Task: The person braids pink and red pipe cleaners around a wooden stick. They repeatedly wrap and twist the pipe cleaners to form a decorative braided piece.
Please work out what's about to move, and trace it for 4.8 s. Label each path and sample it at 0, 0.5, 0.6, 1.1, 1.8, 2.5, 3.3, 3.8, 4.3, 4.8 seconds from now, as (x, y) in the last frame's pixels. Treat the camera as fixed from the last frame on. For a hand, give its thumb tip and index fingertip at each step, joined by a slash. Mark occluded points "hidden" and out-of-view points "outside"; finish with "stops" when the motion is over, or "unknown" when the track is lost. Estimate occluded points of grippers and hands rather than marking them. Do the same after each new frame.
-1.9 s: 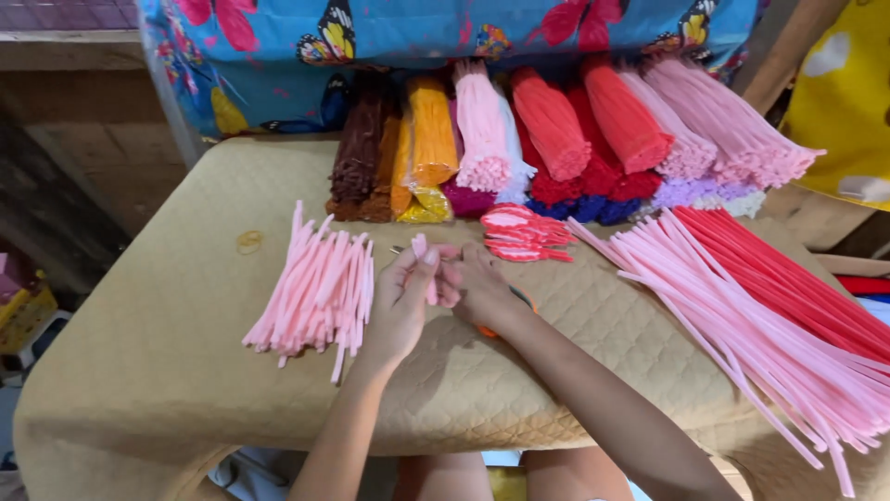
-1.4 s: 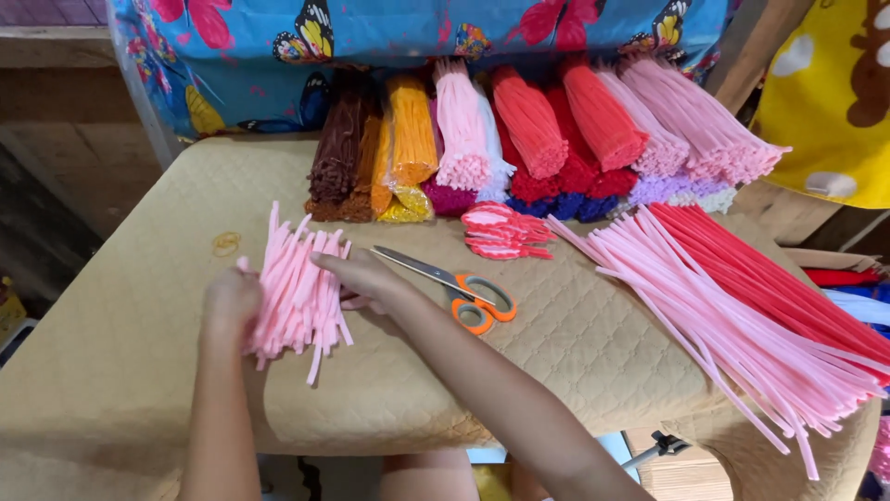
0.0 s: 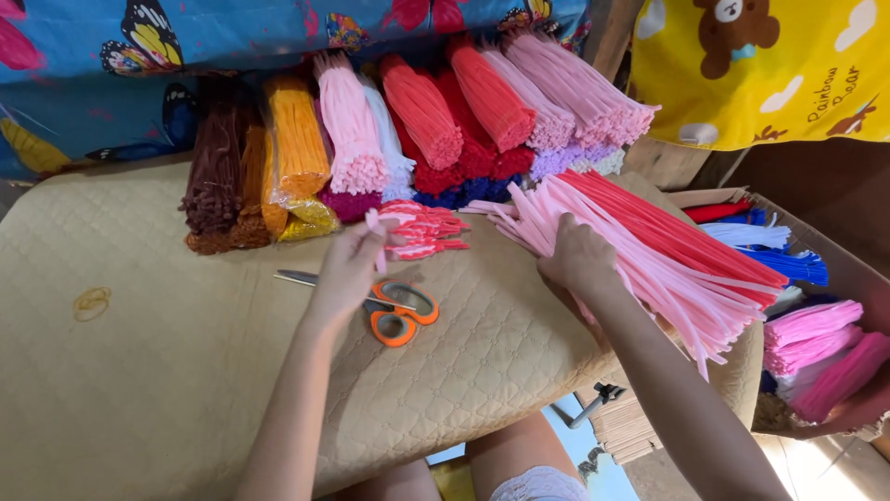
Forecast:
bundle of short pink pipe cleaners: (559, 250) (541, 261) (544, 257) (540, 256) (554, 263) stops
folded pink pipe cleaner: (377, 241) (349, 235) (350, 239) (341, 231) (350, 238) (352, 231) (326, 244) (279, 244) (295, 237) (364, 256)
short pink pipe cleaner: hidden hidden hidden hidden hidden hidden (373, 233) (353, 237) (372, 227) (415, 280)
left hand: (382, 231)/(402, 227) (350, 223)/(369, 208) (350, 224)/(368, 209) (341, 218)/(360, 204) (351, 224)/(364, 206) (371, 226)/(385, 227) (351, 214)/(353, 217) (299, 213)/(298, 210) (312, 210)/(323, 199) (412, 246)/(406, 234)
right hand: (537, 261)/(566, 235) (521, 283)/(546, 221) (529, 269)/(552, 215) (499, 284)/(518, 189) (476, 232)/(468, 206) (514, 230)/(518, 228) (382, 245)/(377, 239) (407, 258)/(400, 258) (426, 236)/(418, 226) (416, 240)/(422, 207)

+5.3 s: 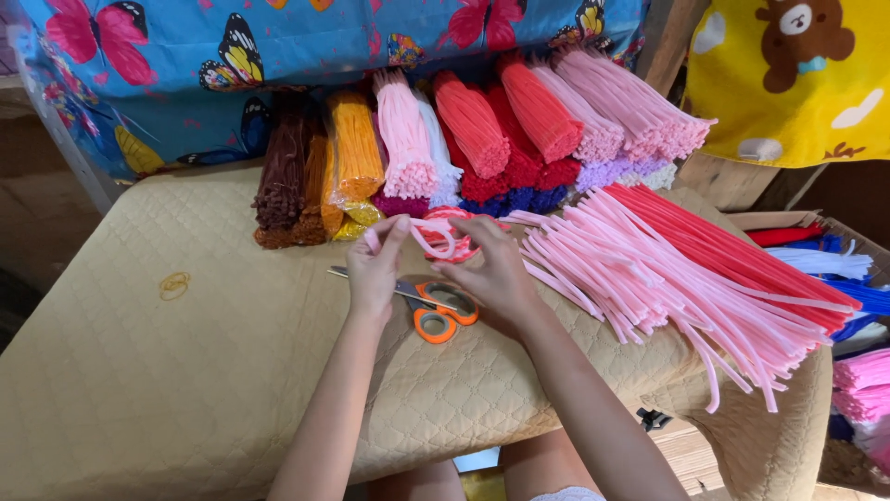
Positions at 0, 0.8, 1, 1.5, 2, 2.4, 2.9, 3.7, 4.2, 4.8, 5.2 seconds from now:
folded pink pipe cleaner: (373, 241) (393, 236) (397, 240) (400, 247) (376, 242) (354, 240) (365, 239) (375, 233) (361, 234) (398, 238) (401, 239)
short pink pipe cleaner: (437, 248) (427, 244) (422, 245) (408, 242) (384, 239) (361, 235) (372, 234) (382, 229) (367, 229) (404, 234) (407, 236)
short pink pipe cleaner: hidden hidden hidden (464, 232) (437, 252) (424, 245) (450, 239) (431, 232) (416, 227) (428, 221) (432, 220)
left hand: (411, 223)/(409, 219) (417, 224)/(426, 218) (410, 220)/(433, 220) (447, 231)/(448, 232) (420, 223)/(415, 220) (388, 215)/(383, 212) (406, 221)/(405, 220) (412, 216)/(412, 215) (391, 213)/(390, 213) (447, 223)/(442, 227) (454, 228)/(451, 229)
right hand: (436, 264)/(446, 218) (442, 259)/(442, 255) (488, 267)/(496, 264) (476, 272)/(478, 271) (450, 281)/(450, 275) (457, 270)/(454, 270) (495, 231)/(487, 216) (437, 250)/(438, 220) (429, 243)/(435, 229) (451, 241)/(446, 240) (446, 247)/(445, 241)

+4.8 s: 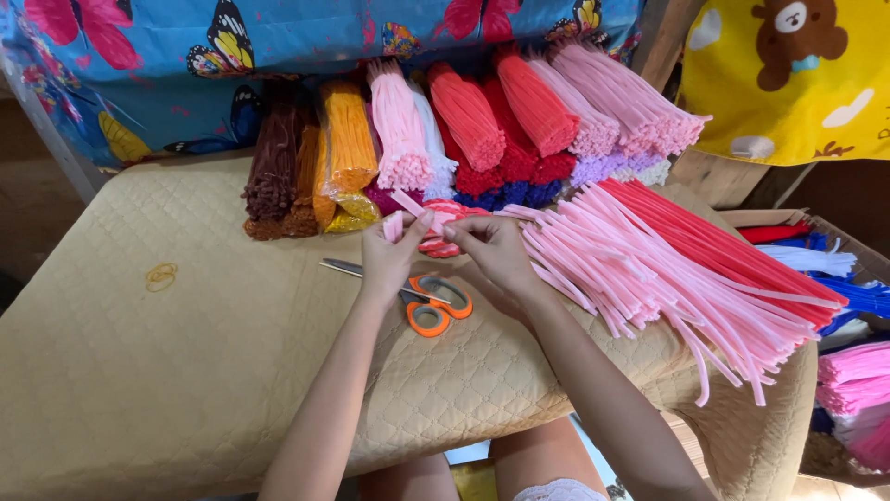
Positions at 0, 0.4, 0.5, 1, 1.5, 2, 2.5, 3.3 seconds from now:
short pink pipe cleaner: (398, 224) (401, 227) (406, 227) (410, 222) (410, 245) (414, 220) (405, 226) (415, 219)
short pink pipe cleaner: (421, 212) (426, 210) (427, 211) (443, 213) (424, 227) (429, 211) (421, 213) (423, 216)
left hand: (441, 214)/(436, 218) (448, 218)/(445, 220) (452, 224)/(448, 224) (431, 219)/(438, 215) (399, 205)/(407, 175) (435, 224)/(427, 216) (437, 220)/(428, 217) (436, 229)/(436, 232)
right hand: (445, 232)/(440, 231) (440, 238)/(438, 232) (442, 236)/(440, 230) (451, 230)/(450, 227) (436, 250)/(437, 254) (441, 226)/(439, 226) (428, 233)/(428, 232) (428, 247)/(426, 248)

